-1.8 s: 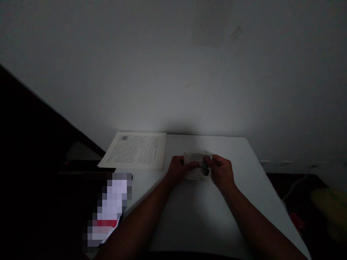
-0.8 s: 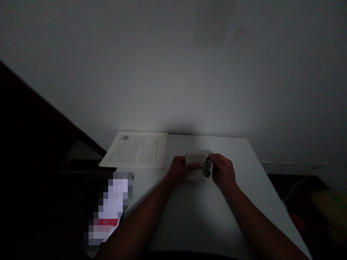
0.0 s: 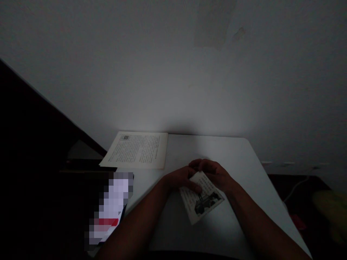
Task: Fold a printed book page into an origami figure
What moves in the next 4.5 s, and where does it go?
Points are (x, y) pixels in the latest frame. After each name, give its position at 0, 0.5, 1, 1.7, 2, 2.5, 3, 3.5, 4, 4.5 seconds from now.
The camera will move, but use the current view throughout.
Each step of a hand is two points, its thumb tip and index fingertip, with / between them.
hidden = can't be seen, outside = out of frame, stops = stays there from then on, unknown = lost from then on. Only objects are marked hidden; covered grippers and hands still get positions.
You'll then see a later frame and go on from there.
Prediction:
folded printed book page: (201, 196) (200, 189) (201, 177) (199, 168) (198, 167) (197, 171) (197, 172) (197, 172) (197, 172) (204, 160)
left hand: (201, 194)/(204, 189) (201, 187)/(207, 177) (201, 178)/(205, 167) (195, 160)/(192, 163) (194, 165)/(189, 165) (193, 167)/(187, 164) (193, 167)/(187, 164) (192, 167)/(185, 164) (184, 165)/(186, 163) (207, 177)/(201, 164)
right hand: (203, 175)/(200, 172) (209, 172)/(207, 169) (213, 165)/(212, 162) (207, 159)/(206, 152) (202, 160)/(202, 153) (196, 168)/(196, 154) (197, 168)/(198, 154) (199, 168)/(198, 155) (202, 166)/(200, 155) (208, 155)/(209, 149)

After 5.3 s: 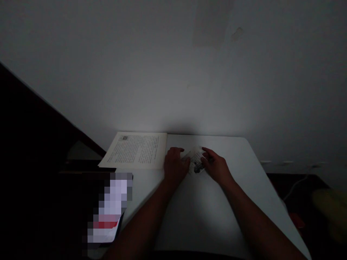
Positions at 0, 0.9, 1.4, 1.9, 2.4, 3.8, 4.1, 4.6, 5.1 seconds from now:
folded printed book page: (194, 160) (193, 162) (193, 161) (194, 161) (193, 160) (195, 162) (196, 163) (196, 162) (201, 163)
left hand: (188, 158)/(184, 151) (191, 159)/(187, 159) (182, 160)/(178, 161) (180, 160)/(178, 160) (195, 167)/(197, 160) (190, 165)/(192, 158) (189, 164)/(191, 158) (190, 160)/(193, 157) (193, 162)/(192, 152)
right hand: (202, 159)/(201, 149) (197, 159)/(196, 157) (205, 158)/(204, 157) (212, 158)/(209, 156) (199, 169)/(194, 160) (204, 158)/(200, 152) (206, 159)/(203, 147) (203, 161)/(200, 159) (206, 156)/(212, 141)

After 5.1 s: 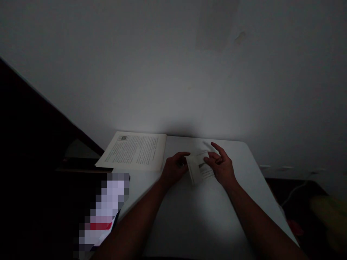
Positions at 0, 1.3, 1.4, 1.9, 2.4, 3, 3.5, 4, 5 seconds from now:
folded printed book page: (199, 167) (194, 156) (195, 155) (195, 155) (195, 155) (196, 152) (198, 154) (197, 156) (191, 162)
left hand: (191, 165)/(191, 155) (183, 156)/(182, 150) (183, 156)/(184, 152) (183, 155)/(185, 153) (184, 154)/(186, 156) (184, 155)/(185, 159) (187, 158)/(185, 161) (188, 160)/(183, 162) (186, 155)/(186, 159)
right hand: (205, 159)/(211, 144) (207, 160)/(206, 157) (207, 159)/(206, 156) (209, 158)/(208, 155) (208, 159)/(207, 157) (210, 157)/(208, 158) (210, 157)/(212, 159) (208, 158)/(211, 159) (204, 161)/(205, 161)

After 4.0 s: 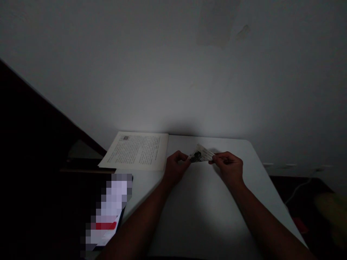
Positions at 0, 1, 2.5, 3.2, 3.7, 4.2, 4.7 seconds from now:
folded printed book page: (201, 155) (194, 161) (200, 166) (201, 169) (202, 179) stops
left hand: (191, 159)/(187, 161) (190, 154)/(189, 157) (193, 159)/(194, 159) (195, 160)/(196, 162) (203, 169)/(201, 173) (200, 167)/(199, 174) (201, 167)/(198, 174)
right hand: (212, 157)/(215, 158) (208, 160)/(209, 160) (214, 156)/(212, 154) (213, 157)/(212, 163) (206, 163)/(209, 169) (206, 163)/(208, 175) (205, 165)/(206, 175)

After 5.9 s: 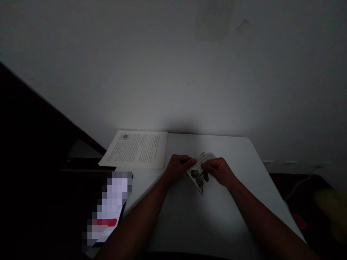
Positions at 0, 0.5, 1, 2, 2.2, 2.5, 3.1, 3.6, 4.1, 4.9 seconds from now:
folded printed book page: (197, 174) (197, 173) (197, 171) (195, 167) (194, 166) (192, 164) (192, 162) (190, 160) (197, 169) (197, 163)
left hand: (197, 161)/(196, 168) (197, 159)/(195, 166) (196, 159)/(195, 165) (193, 155)/(193, 161) (192, 155)/(192, 161) (191, 153)/(191, 159) (188, 152)/(189, 157) (186, 150)/(187, 156) (195, 157)/(195, 163) (195, 159)/(191, 153)
right hand: (202, 165)/(205, 177) (202, 164)/(205, 176) (200, 166)/(205, 177) (197, 170)/(202, 179) (197, 171)/(202, 180) (196, 173)/(202, 180) (197, 174)/(203, 181) (198, 174)/(203, 180) (202, 163)/(203, 170) (204, 160)/(204, 160)

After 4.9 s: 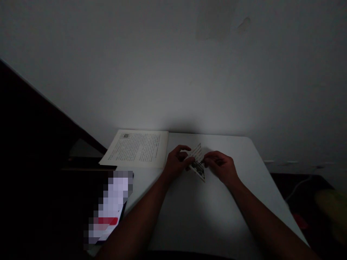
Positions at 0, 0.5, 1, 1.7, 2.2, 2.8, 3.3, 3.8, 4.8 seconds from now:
folded printed book page: (197, 162) (196, 171) stops
left hand: (196, 159)/(192, 152) (196, 167)/(196, 165) (194, 167)/(195, 167) (194, 180)/(196, 166) (196, 181)/(196, 165) (189, 166)/(193, 165) stops
right hand: (205, 160)/(204, 159) (199, 166)/(198, 164) (198, 169)/(197, 167) (197, 180)/(197, 167) (198, 186)/(198, 166) (198, 187)/(198, 166) (197, 186)/(197, 165) (201, 166)/(199, 158) (201, 159)/(202, 154)

